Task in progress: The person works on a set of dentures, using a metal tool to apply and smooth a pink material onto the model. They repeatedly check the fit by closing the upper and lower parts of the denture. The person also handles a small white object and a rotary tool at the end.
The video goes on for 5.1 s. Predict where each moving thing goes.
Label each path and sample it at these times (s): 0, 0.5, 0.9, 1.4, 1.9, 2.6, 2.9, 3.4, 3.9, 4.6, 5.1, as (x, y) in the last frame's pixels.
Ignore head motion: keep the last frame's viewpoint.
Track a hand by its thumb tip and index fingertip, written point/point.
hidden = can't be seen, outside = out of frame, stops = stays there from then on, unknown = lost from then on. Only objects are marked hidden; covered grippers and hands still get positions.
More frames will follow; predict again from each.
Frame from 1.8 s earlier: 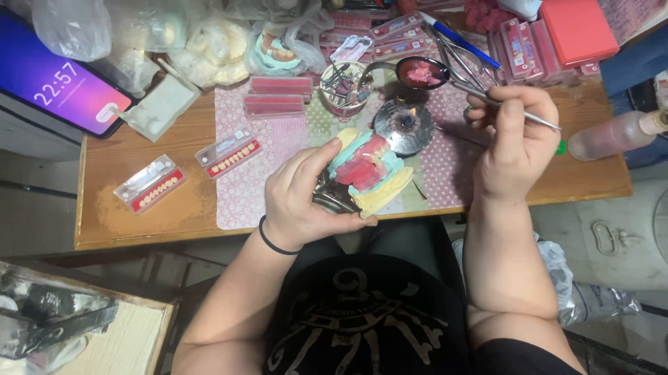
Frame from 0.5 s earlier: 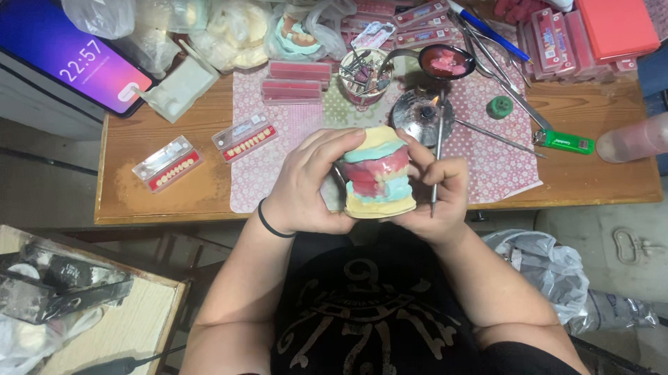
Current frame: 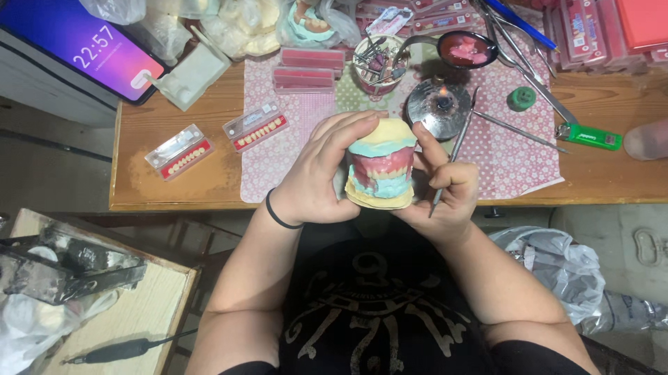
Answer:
denture models on metal articulator: (380, 165) (381, 163) (380, 163) (373, 166) (366, 155) (350, 148) (341, 145) (345, 140) (352, 139) (341, 136) (340, 136)
metal wax spatula: (452, 158) (451, 159) (448, 160) (439, 151) (442, 146) (440, 152) (458, 158) (504, 143) (500, 137) (482, 192) (446, 191)
left hand: (364, 195)/(377, 118) (361, 195)/(376, 118) (360, 194)/(375, 118) (358, 196)/(365, 124) (346, 180)/(353, 106) (306, 120)/(318, 80) (283, 122)/(289, 81) (290, 157)/(283, 81) (358, 131)/(328, 70) (336, 120)/(305, 84) (334, 122)/(300, 80)
right hand: (383, 201)/(436, 183) (378, 199)/(432, 183) (380, 198)/(432, 182) (380, 197)/(423, 181) (392, 181)/(433, 175) (394, 177)/(429, 179) (419, 180)/(433, 172) (504, 137)/(486, 119) (506, 137)/(492, 125) (457, 174)/(465, 170) (422, 174)/(446, 185)

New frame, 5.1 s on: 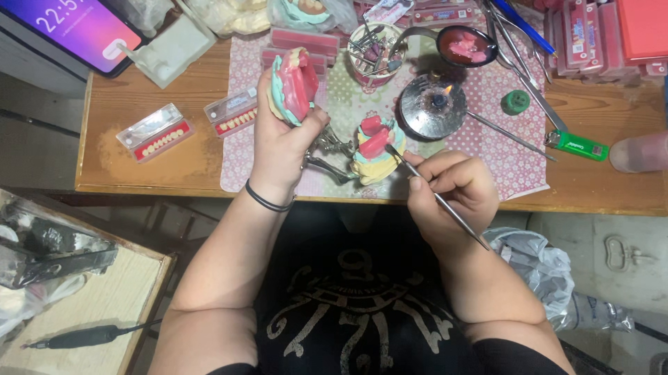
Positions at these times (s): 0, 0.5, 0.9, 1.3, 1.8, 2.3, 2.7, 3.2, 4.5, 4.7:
denture models on metal articulator: (330, 129) (329, 127) (317, 140) (315, 145) (315, 143) (308, 144) (309, 140) (311, 136) (303, 137) (303, 137)
metal wax spatula: (436, 196) (428, 193) (407, 218) (473, 173) (474, 151) (430, 206) (382, 234) (377, 235) (376, 222) (374, 225)
left hand: (324, 114)/(290, 65) (322, 113)/(287, 66) (301, 129)/(272, 90) (300, 123)/(271, 93) (309, 144)/(261, 94) (274, 168)/(203, 120) (365, 199)/(344, 161) (370, 188)/(353, 155) stops
right hand: (413, 176)/(436, 190) (408, 174)/(431, 187) (379, 202)/(403, 213) (449, 145)/(471, 160) (458, 125)/(479, 137) (418, 188)/(444, 197) (373, 213)/(394, 226) (364, 206)/(383, 222) (362, 201)/(381, 216) (358, 202)/(377, 217)

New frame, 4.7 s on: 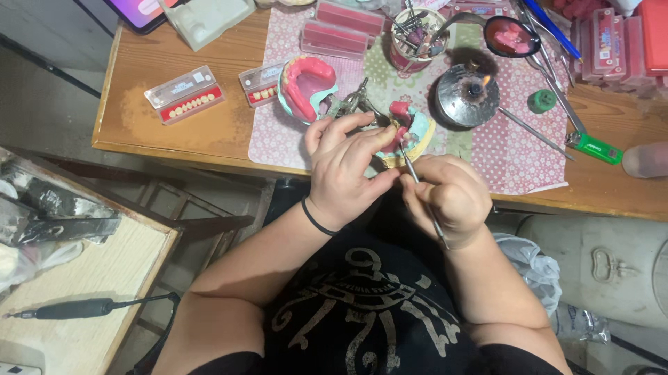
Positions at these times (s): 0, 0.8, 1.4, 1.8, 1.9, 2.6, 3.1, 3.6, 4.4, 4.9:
denture models on metal articulator: (355, 104) (438, 123) (438, 123) (438, 123) (438, 123) (438, 123) (364, 116) (359, 94) (360, 87) (360, 87)
metal wax spatula: (423, 194) (472, 172) (581, 147) (570, 142) (567, 141) (570, 137) (523, 111) (519, 135) stops
left hand: (405, 168)/(393, 130) (395, 144)/(397, 133) (458, 58)/(436, 81) (483, 21)/(488, 7) (490, 20)/(491, 11) outside (335, 134)/(260, 49) (338, 82)/outside (141, 85)/(122, 54) (225, 105)/(213, 77)
right hand: (400, 175)/(416, 192) (452, 159)/(468, 171) (569, 121)/(590, 143) (561, 119)/(580, 136) (556, 119)/(577, 134) (604, 204)/(576, 97) (520, 131)/(519, 125) (397, 153)/(424, 108) (305, 205)/(309, 194) (242, 166)/(276, 128)

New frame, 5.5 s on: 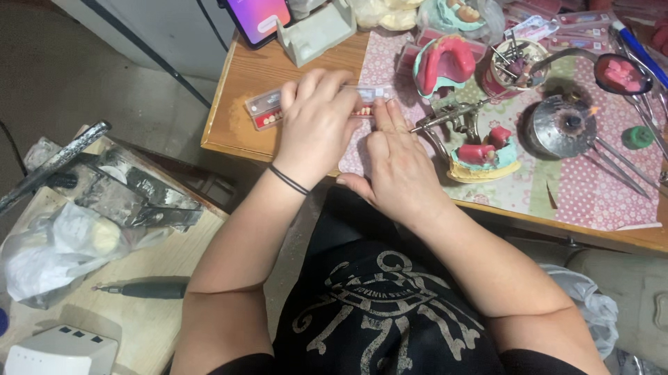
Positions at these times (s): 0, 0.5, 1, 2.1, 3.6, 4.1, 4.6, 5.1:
dark rotary handpiece: (148, 286) (148, 286) (148, 286) (148, 286) (228, 169) (221, 162) (237, 174) (245, 173)
small white artificial tooth: hidden (352, 109) (348, 108) hidden hidden (171, 172) (172, 172) (178, 170)
left hand: (358, 121)/(353, 110) (358, 122)/(356, 109) (360, 123)/(355, 113) (206, 169)/(204, 168) (174, 177)/(175, 167) (173, 172)/(170, 165) (172, 169)/(169, 166) (175, 168)/(175, 167)
right hand: (339, 180)/(375, 148) (340, 179)/(374, 146) (339, 178)/(374, 142) (230, 165)/(241, 174) (196, 175)/(202, 177) (193, 171)/(199, 163) (192, 184)/(224, 178) (209, 181)/(235, 179)

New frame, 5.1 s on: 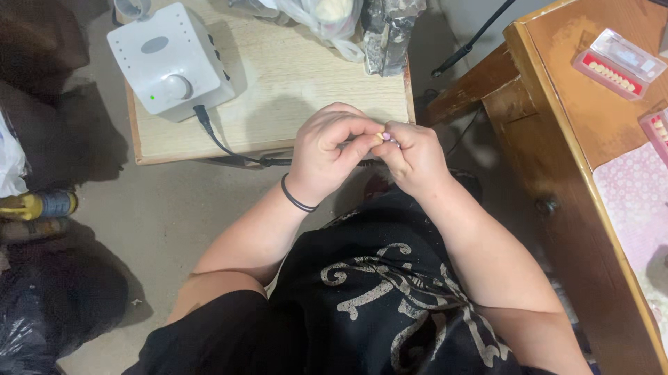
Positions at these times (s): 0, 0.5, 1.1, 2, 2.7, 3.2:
dark rotary handpiece: (396, 143) (396, 143) (397, 143) (367, 149) (379, 156) (381, 153)
small white artificial tooth: (379, 135) (380, 138) (379, 139) (351, 143) (361, 155) (364, 152)
left hand: (376, 131)/(377, 129) (378, 136)/(376, 136) (379, 135)/(378, 139) (350, 141)/(351, 138) (360, 152)/(364, 149) (364, 150)/(364, 148)
right hand: (372, 146)/(387, 148) (375, 149)/(390, 147) (375, 146)/(390, 148) (348, 144)/(354, 159) (352, 160)/(370, 160) (357, 155)/(373, 159)

